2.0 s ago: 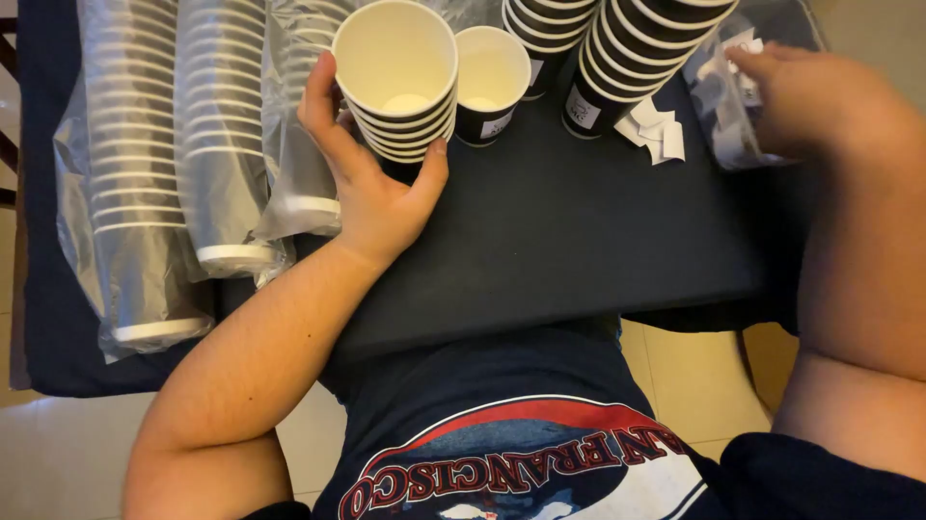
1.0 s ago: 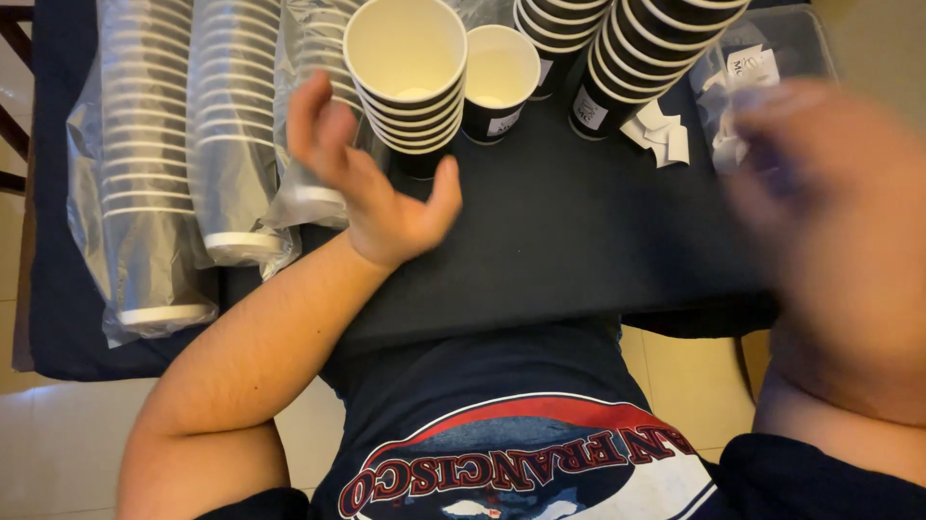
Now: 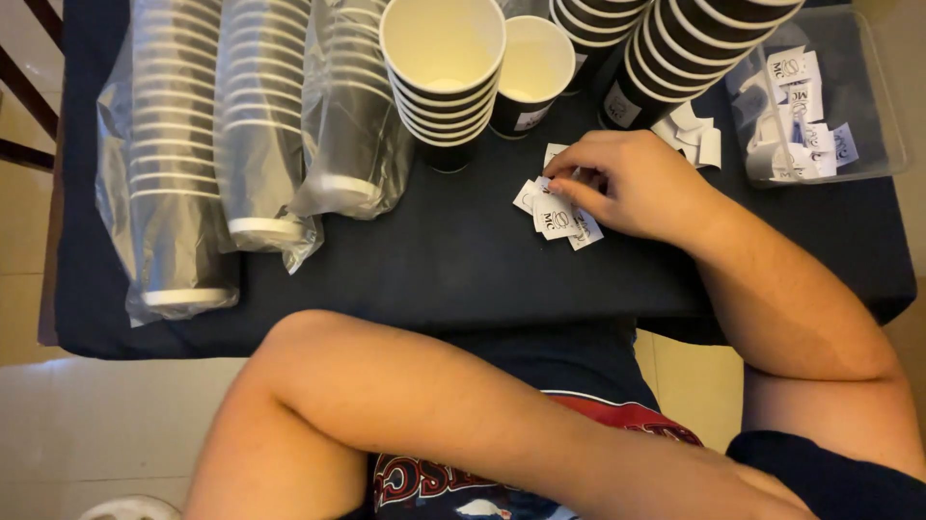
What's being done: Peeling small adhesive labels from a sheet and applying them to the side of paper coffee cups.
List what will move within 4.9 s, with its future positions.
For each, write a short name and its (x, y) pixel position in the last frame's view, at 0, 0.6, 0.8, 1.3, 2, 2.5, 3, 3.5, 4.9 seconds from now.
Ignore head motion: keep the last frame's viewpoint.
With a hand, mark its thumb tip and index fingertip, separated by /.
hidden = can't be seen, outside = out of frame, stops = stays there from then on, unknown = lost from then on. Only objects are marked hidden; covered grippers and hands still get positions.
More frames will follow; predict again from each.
single white logo sticker: hidden (565, 190) (573, 183) (570, 162) (565, 168) (558, 180) (560, 200) (558, 217) (554, 216)
left hand: outside (610, 267)/(624, 261) (549, 200)/(560, 185) (538, 184)/(541, 177) (538, 183)/(539, 176) (524, 168)/(526, 159) (533, 176)/(535, 176) (536, 201)/(533, 202) (531, 200)/(536, 200)
right hand: (553, 187)/(547, 178) (577, 200)/(547, 196) (571, 186)/(555, 177) (549, 179)/(555, 168) (544, 181)/(545, 165) (537, 178)/(516, 165) (544, 194)/(523, 166) (546, 211)/(528, 181) (546, 207)/(532, 177)

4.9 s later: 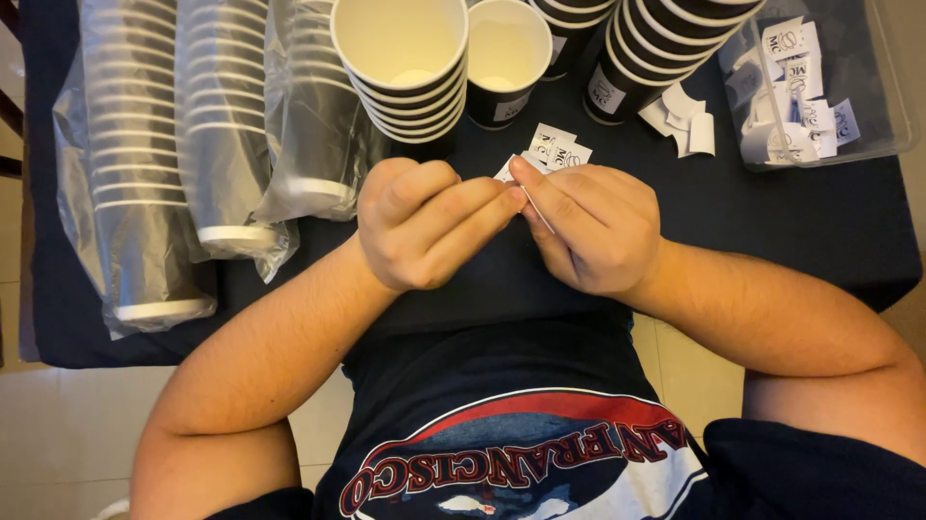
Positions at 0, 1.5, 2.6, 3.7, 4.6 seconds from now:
left hand: (509, 195)/(515, 194) (508, 192)/(506, 191) (516, 196)/(497, 200) stops
right hand: (526, 202)/(511, 170) (532, 203)/(509, 180) (531, 210)/(507, 188) stops

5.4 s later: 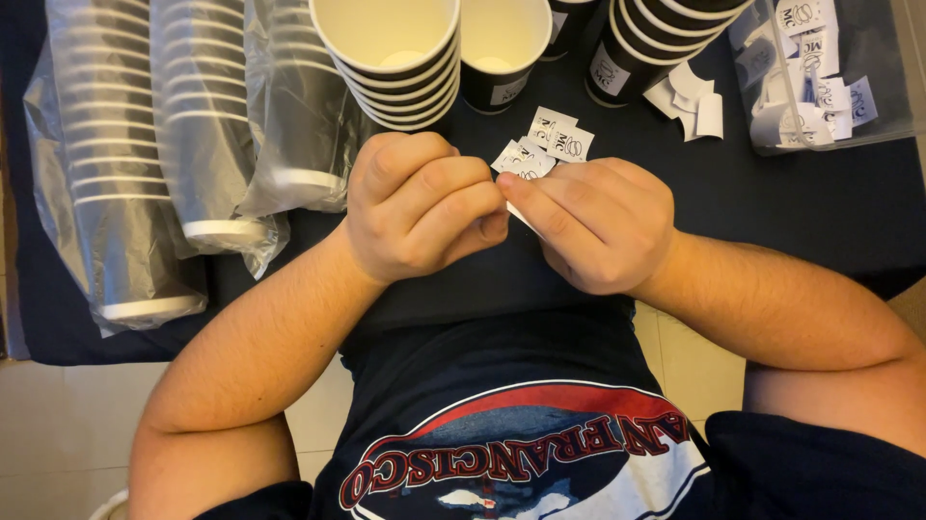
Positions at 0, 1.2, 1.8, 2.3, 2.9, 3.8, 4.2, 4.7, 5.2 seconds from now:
single white logo sticker: (522, 218) (529, 224) (532, 219) (528, 223) (520, 221) (510, 235) (513, 239) (512, 252) (511, 257)
left hand: (513, 197)/(493, 192) (505, 194)/(491, 203) (500, 191)/(490, 204) (508, 194)/(490, 199) (506, 191)/(488, 195) (514, 201)/(501, 200) (520, 215)/(511, 204) (520, 230)/(518, 218) (520, 231)/(524, 221)
right hand: (536, 203)/(505, 183) (522, 216)/(499, 187) (523, 215)/(497, 190) (522, 216)/(499, 187) (518, 261)/(490, 183) (515, 215)/(517, 210) (516, 219)/(520, 217) (509, 238)/(522, 223) (512, 242)/(526, 229)

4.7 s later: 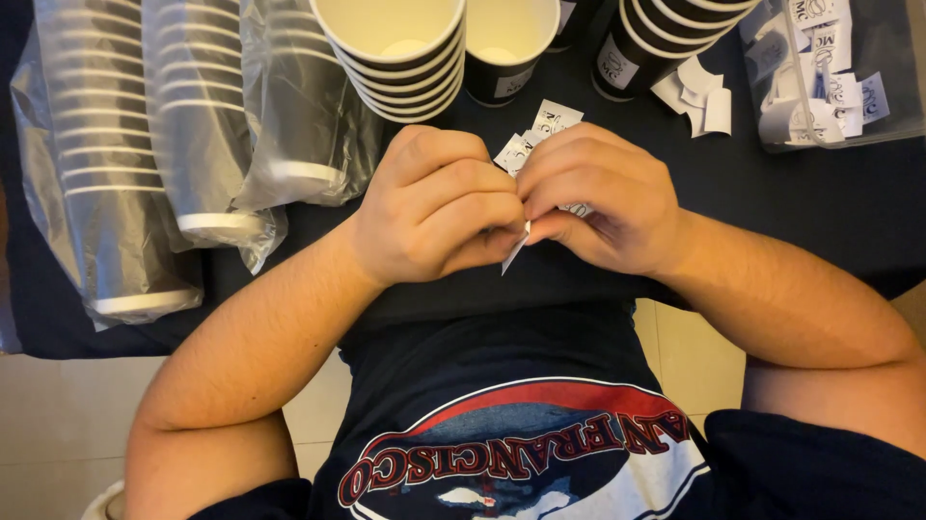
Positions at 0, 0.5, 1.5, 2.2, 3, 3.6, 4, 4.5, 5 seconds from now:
single white logo sticker: (517, 247) (516, 253) (514, 247) (557, 183) (536, 209) (539, 221) (540, 219) (537, 226) (537, 227)
left hand: (526, 225)/(523, 212) (526, 226)/(529, 216) (529, 216)/(534, 209) (515, 177)/(511, 164) (502, 189)/(515, 178) (499, 206)/(518, 194) (487, 208)/(519, 198) (488, 197)/(513, 188) (485, 202)/(513, 190)
right hand: (514, 233)/(527, 217) (517, 237)/(531, 224) (522, 227)/(535, 219) (535, 174)/(530, 151) (539, 196)/(530, 179) (538, 207)/(532, 188) (539, 206)/(533, 190) (541, 214)/(528, 190) (542, 218)/(528, 190)

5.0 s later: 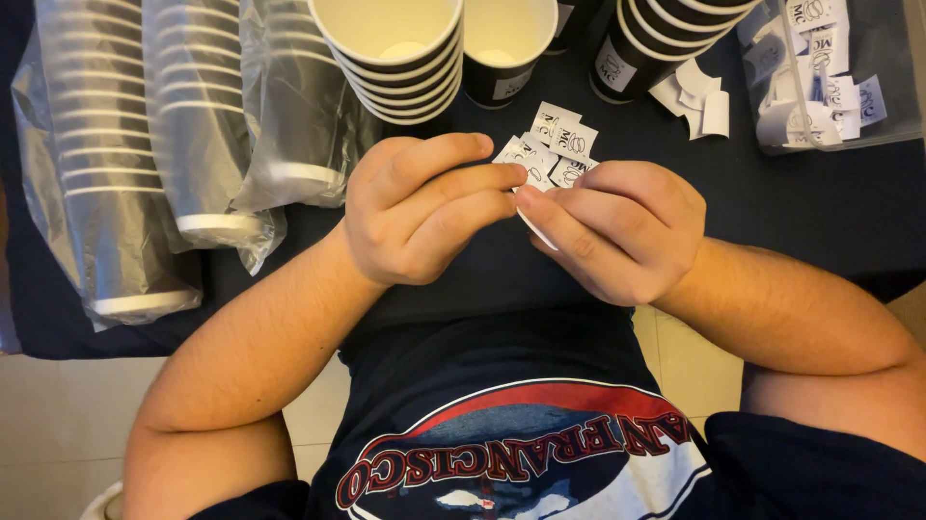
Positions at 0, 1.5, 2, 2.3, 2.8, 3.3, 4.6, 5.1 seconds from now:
single white logo sticker: (535, 228) (535, 236) (535, 236) (534, 238) (533, 237) (529, 235) (533, 214) (544, 209)
right hand: (540, 219)/(526, 192) (543, 222)/(522, 203) (544, 209)/(525, 199) (542, 209)/(523, 202) (550, 199)/(524, 200) (543, 190)/(518, 197) (520, 229)/(519, 189) (529, 231)/(527, 182)

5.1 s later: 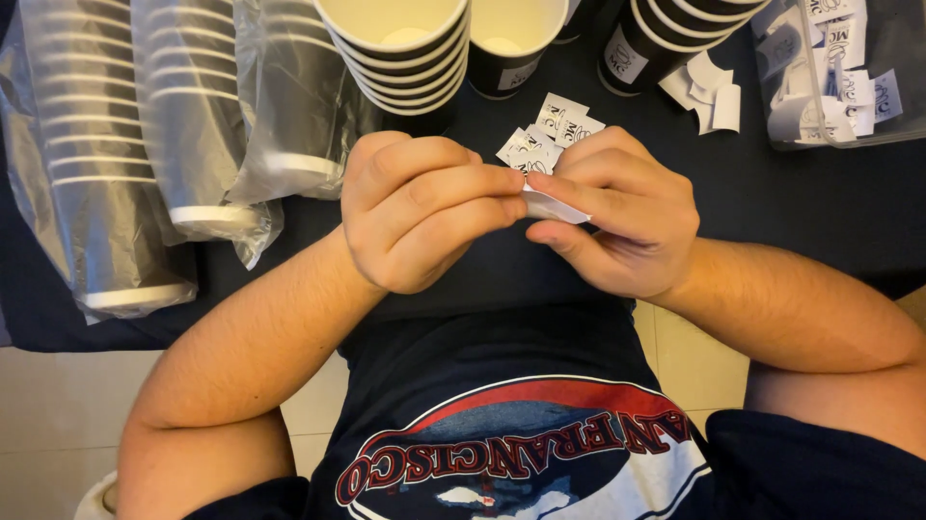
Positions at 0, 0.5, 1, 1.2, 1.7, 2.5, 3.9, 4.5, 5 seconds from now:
short stack of black paper cups: (399, 55) (399, 55) (399, 55) (399, 55) (399, 55) (399, 55) (450, 111) (495, 74) (504, 75)
single white logo sticker: (554, 207) (550, 203) (544, 203) (542, 200) (528, 218) (642, 130) (620, 99) (558, 183) (527, 183)
left hand: (489, 206)/(521, 193) (486, 194)/(522, 173) (496, 189)/(517, 178) (502, 181)/(515, 183) (509, 211)/(503, 183) (504, 168)/(504, 160) (394, 155)/(495, 76) (467, 117)/(444, 1) (497, 149)/(445, 19)
right hand: (537, 228)/(536, 178) (529, 206)/(534, 176) (525, 202)/(534, 174) (519, 201)/(534, 169) (543, 268)/(524, 189) (687, 98)/(703, 90) (624, 105)/(659, 53) (570, 174)/(583, 144) (530, 186)/(568, 147)

